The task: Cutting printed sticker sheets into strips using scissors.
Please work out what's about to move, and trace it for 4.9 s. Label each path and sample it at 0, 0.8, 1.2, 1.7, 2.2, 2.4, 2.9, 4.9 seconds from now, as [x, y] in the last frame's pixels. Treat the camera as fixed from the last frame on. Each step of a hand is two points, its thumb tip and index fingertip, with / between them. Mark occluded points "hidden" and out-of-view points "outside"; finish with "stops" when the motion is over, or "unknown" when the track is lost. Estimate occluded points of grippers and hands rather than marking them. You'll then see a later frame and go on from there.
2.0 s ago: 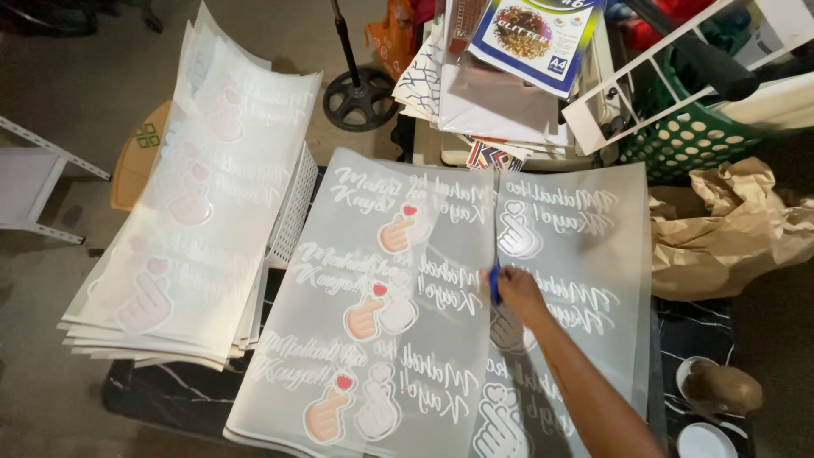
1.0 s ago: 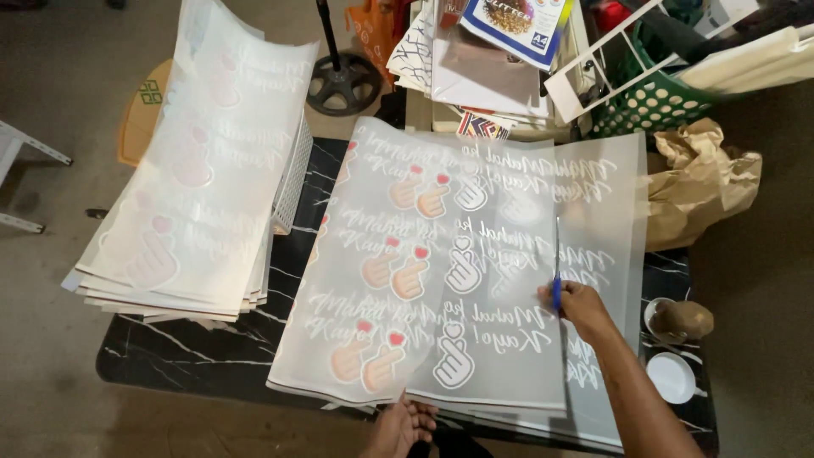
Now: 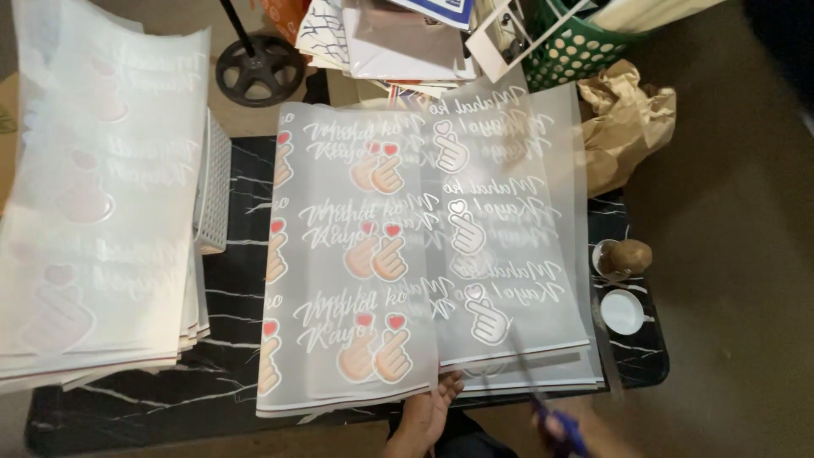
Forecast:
blue-handled scissors: [541, 405] [477, 415] [469, 397] [472, 374] [468, 343] [467, 334] [457, 310] [437, 155]
long folded translucent sticker sheet: [413, 254] [409, 253] [407, 261] [408, 258] [408, 259] [405, 262] [393, 265] hidden
left hand: [430, 368]/[440, 362] [452, 362]/[451, 363] [449, 373]/[450, 383] [450, 376]/[453, 390] [448, 380]/[447, 383] [447, 381]/[444, 379] [444, 389]/[436, 375] unknown
right hand: [554, 429]/[551, 434] [474, 428]/[471, 436] [469, 407]/[461, 416] [467, 374]/[453, 386] [462, 343]/[462, 360] [458, 334]/[458, 352] [449, 304]/[450, 320] [432, 150]/[439, 170]

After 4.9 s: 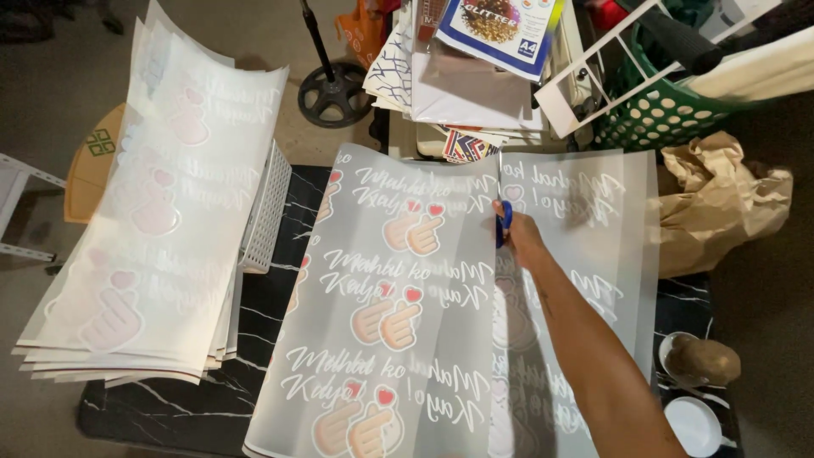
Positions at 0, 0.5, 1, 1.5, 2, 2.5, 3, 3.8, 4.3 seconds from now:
blue-handled scissors: [501, 209] [518, 276] [582, 326] [691, 386] outside outside outside [506, 450] [508, 415]
long folded translucent sticker sheet: hidden hidden [428, 319] [423, 313] [428, 303] [431, 306] [431, 312] [402, 318] [390, 322]
right hand: [497, 203]/[501, 224] [502, 292]/[520, 304] [575, 359]/[583, 339] [656, 400]/[682, 405] outside outside outside [503, 450]/outside [504, 399]/[501, 419]

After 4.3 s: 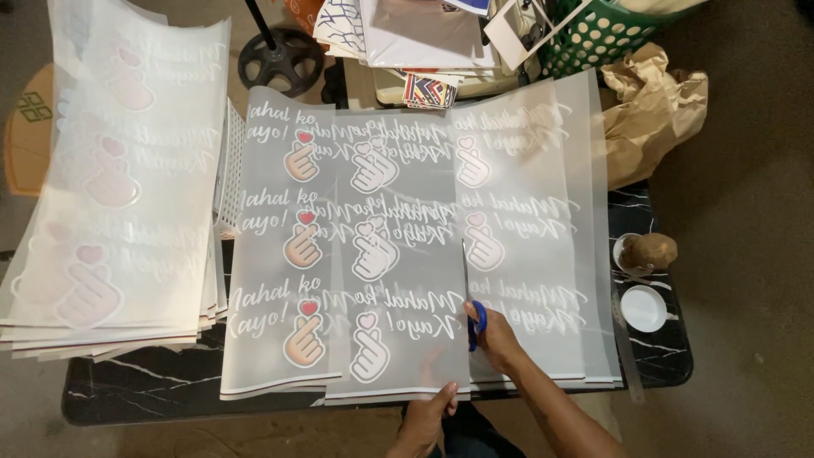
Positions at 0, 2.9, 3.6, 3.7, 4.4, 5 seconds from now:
blue-handled scissors: [473, 316] [556, 156] [628, 338] [621, 342] [619, 320] [618, 363]
long folded translucent sticker sheet: [356, 248] [386, 251] [391, 249] [391, 246] [399, 249] [405, 244]
left hand: [456, 382]/[442, 350] [457, 409]/[449, 383] [467, 410]/[474, 366] [478, 416]/[489, 360] [483, 403]/[498, 355] [523, 426]/[525, 361]
right hand: [468, 302]/[468, 321] [548, 178]/[557, 169] [601, 344]/[625, 349] [601, 354]/[630, 355] [599, 336]/[626, 331] [598, 363]/[595, 361]

